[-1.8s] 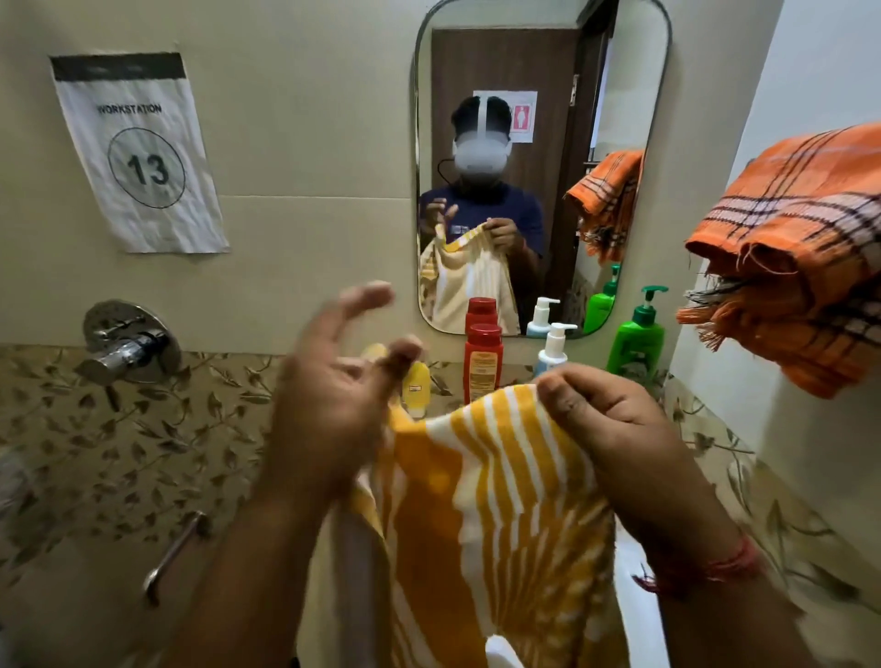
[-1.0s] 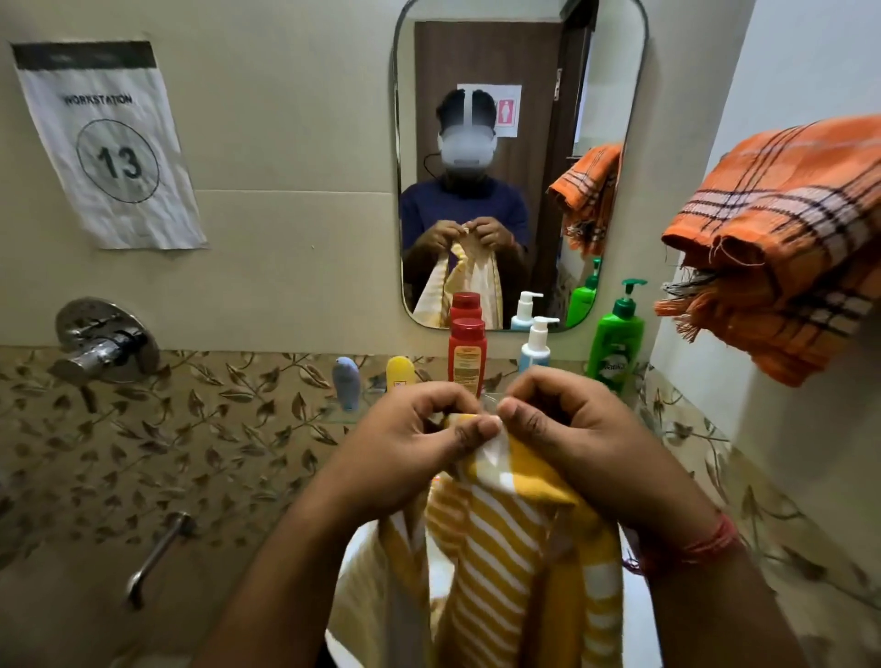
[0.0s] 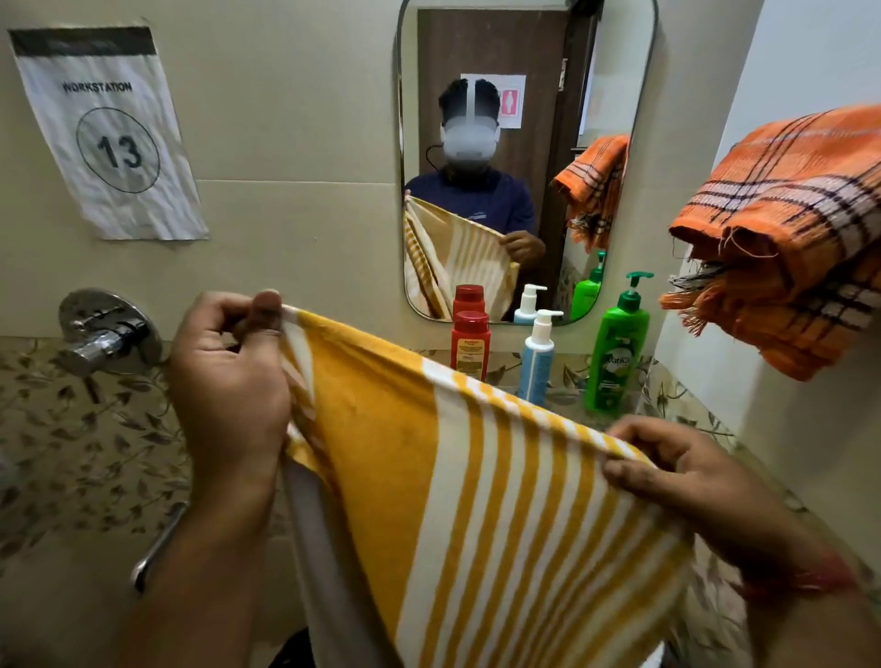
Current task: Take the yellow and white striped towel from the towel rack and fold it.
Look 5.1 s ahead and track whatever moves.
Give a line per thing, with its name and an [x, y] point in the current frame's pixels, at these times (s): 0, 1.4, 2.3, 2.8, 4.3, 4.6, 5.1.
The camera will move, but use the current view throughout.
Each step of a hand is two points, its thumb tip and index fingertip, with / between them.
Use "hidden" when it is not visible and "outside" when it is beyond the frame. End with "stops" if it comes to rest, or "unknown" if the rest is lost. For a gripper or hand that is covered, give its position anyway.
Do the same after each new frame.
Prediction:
yellow and white striped towel: [468, 510] [458, 575] [449, 563] [446, 555] [396, 520] [398, 524] [435, 574]
left hand: [269, 291]/[270, 307] [474, 392]/[493, 368] [449, 414]/[458, 398] [433, 398]/[442, 394] [225, 305]/[212, 301] [220, 313]/[205, 310] [456, 429]/[444, 397]
right hand: [602, 467]/[599, 467] [473, 444]/[465, 443] [447, 413]/[468, 423] [438, 439]/[447, 410] [472, 505]/[466, 469] [491, 507]/[505, 498] [454, 474]/[465, 467]

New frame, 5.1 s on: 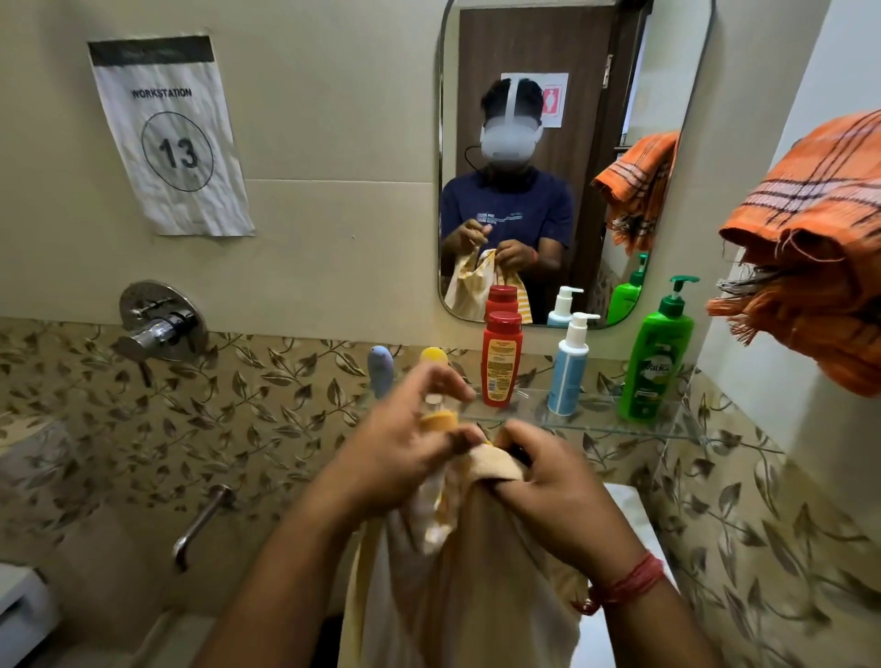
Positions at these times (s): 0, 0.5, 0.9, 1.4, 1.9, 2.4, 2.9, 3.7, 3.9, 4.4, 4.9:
yellow and white striped towel: [461, 572] [468, 559] [443, 525] [413, 535] [433, 523] [435, 535] [483, 591] outside outside outside [397, 667]
left hand: [487, 428]/[475, 396] [447, 406]/[445, 406] [313, 360]/[310, 360] [273, 360]/[264, 357] [276, 368]/[269, 365] [302, 365]/[295, 365] [439, 341]/[470, 356] [481, 503]/[484, 496] [478, 514]/[485, 521] [500, 559]/[478, 535] [305, 436]/[293, 427]
right hand: [483, 473]/[494, 467] [493, 463]/[507, 462] [563, 467]/[558, 475] [542, 505]/[569, 539] [597, 483]/[602, 486] [616, 475]/[614, 485] [474, 434]/[465, 435] [485, 499]/[497, 509] [488, 517]/[497, 528] [488, 542]/[485, 545] outside

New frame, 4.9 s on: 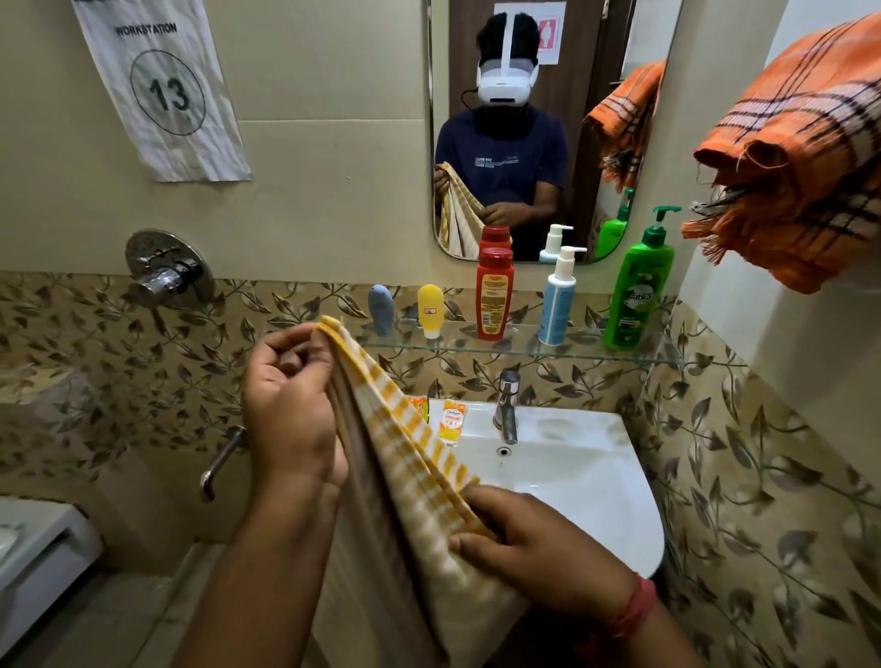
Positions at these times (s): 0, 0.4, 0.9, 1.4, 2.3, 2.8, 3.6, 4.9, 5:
yellow and white striped towel: [406, 510] [404, 488] [450, 486] [482, 449] [477, 424] [471, 446] [470, 456] [452, 431] [454, 433]
left hand: [320, 340]/[311, 328] [269, 347]/[251, 336] [292, 347]/[282, 335] [308, 314]/[304, 287] [343, 316]/[347, 296] [449, 321]/[459, 314] [465, 333]/[470, 317] [403, 323]/[403, 316] [403, 336]/[405, 319]
right hand: [447, 537]/[459, 526] [538, 504]/[548, 499] [605, 436]/[629, 455] [675, 346]/[666, 327] [626, 309]/[630, 315] [456, 345]/[467, 336] [458, 333]/[470, 315] [495, 426]/[490, 395] [497, 409]/[494, 387]

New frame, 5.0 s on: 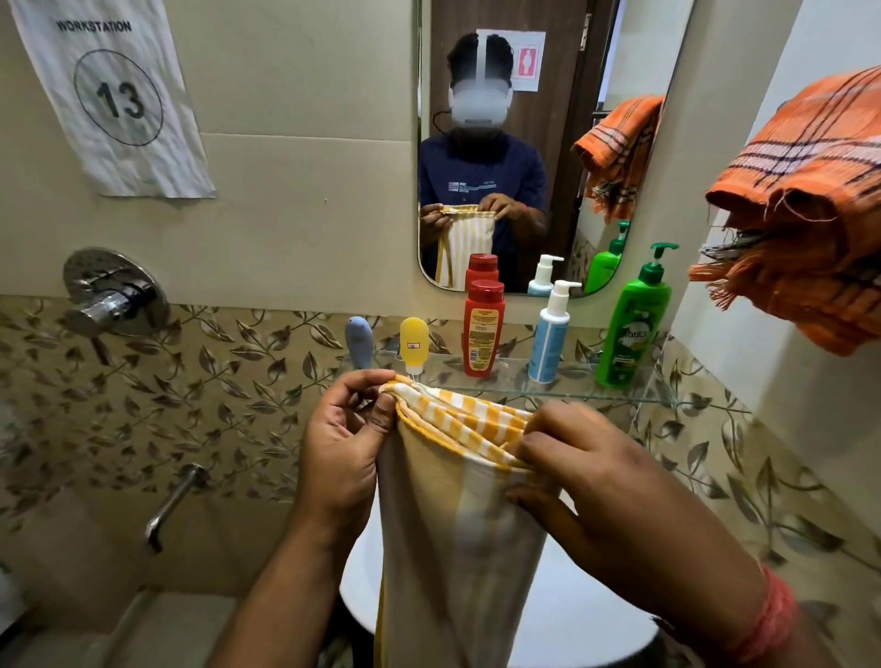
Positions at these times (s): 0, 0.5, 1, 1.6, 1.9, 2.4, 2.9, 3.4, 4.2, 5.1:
yellow and white striped towel: [454, 523] [436, 540] [425, 530] [463, 512] [497, 515] [500, 509] [518, 495] [511, 486] [500, 505] [505, 557]
left hand: [390, 395]/[393, 375] [412, 404]/[414, 386] [413, 400]/[418, 383] [394, 373]/[395, 357] [412, 341]/[416, 328] [419, 334]/[418, 313] [461, 375]/[460, 363] [473, 417]/[467, 384] [449, 461]/[468, 424] [445, 398]/[417, 378]
right hand: [509, 498]/[503, 468] [503, 507]/[472, 513] [476, 533]/[466, 536] [543, 435]/[551, 428] [546, 383]/[554, 397] [614, 372]/[604, 339] [599, 370]/[601, 318] [560, 417]/[551, 369] [554, 434]/[557, 399] [571, 437]/[560, 419]

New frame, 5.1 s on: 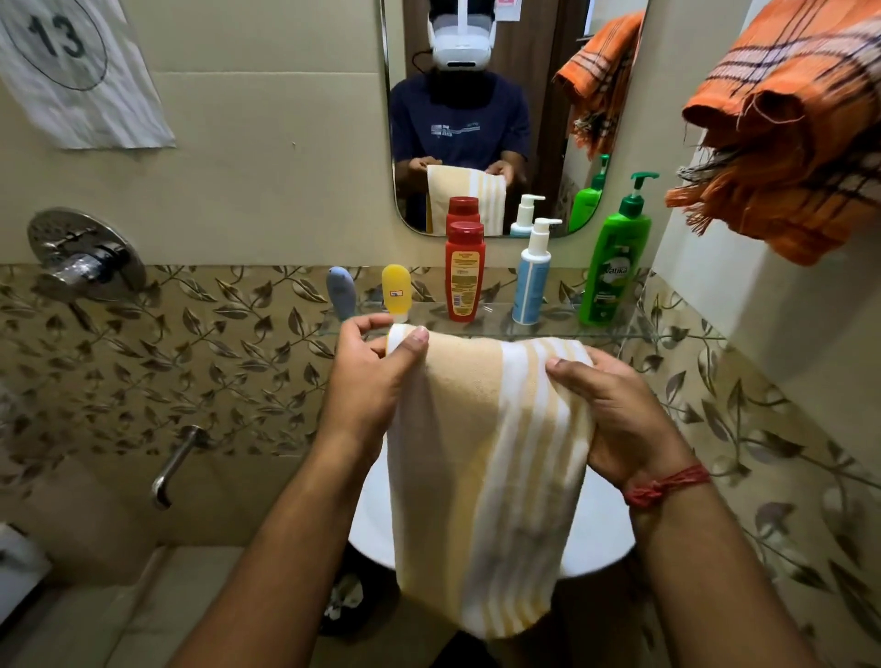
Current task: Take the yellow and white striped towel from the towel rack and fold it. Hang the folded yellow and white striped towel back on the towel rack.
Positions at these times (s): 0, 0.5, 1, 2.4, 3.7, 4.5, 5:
yellow and white striped towel: [485, 475] [476, 469] [501, 457] outside outside outside outside
left hand: [422, 332]/[394, 315] [412, 325]/[397, 279] [427, 352]/[452, 308] outside outside [862, 236]/outside [604, 416]/[618, 379]
right hand: [545, 363]/[536, 348] [530, 420]/[545, 323] [560, 400]/[569, 325] unknown

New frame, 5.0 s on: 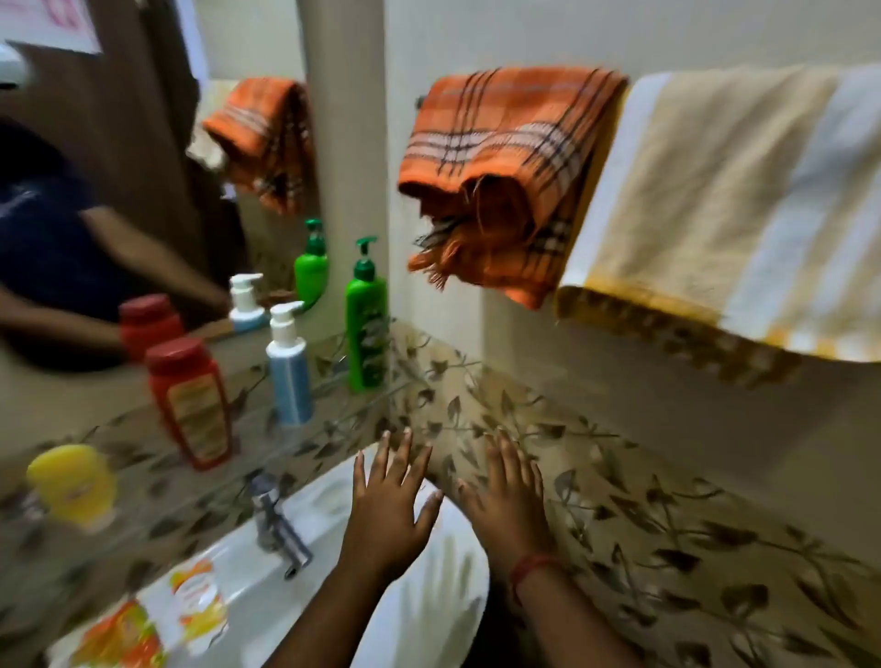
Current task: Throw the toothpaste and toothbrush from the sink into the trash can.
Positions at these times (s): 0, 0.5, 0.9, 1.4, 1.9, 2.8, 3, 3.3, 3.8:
orange plastic toothbrush packet: [117, 640] [117, 640] [117, 640] [117, 640] [108, 662] outside outside outside outside
yellow and white toothpaste box: [200, 602] [200, 602] [200, 602] [200, 602] [198, 603] [139, 662] outside outside outside
left hand: [437, 487]/[428, 441] [374, 624]/[325, 586] outside outside outside outside outside outside outside
right hand: [459, 481]/[485, 441] [386, 600]/[388, 539] [314, 662]/[314, 594] [234, 628]/[259, 607] [207, 632]/[198, 649] outside outside outside outside

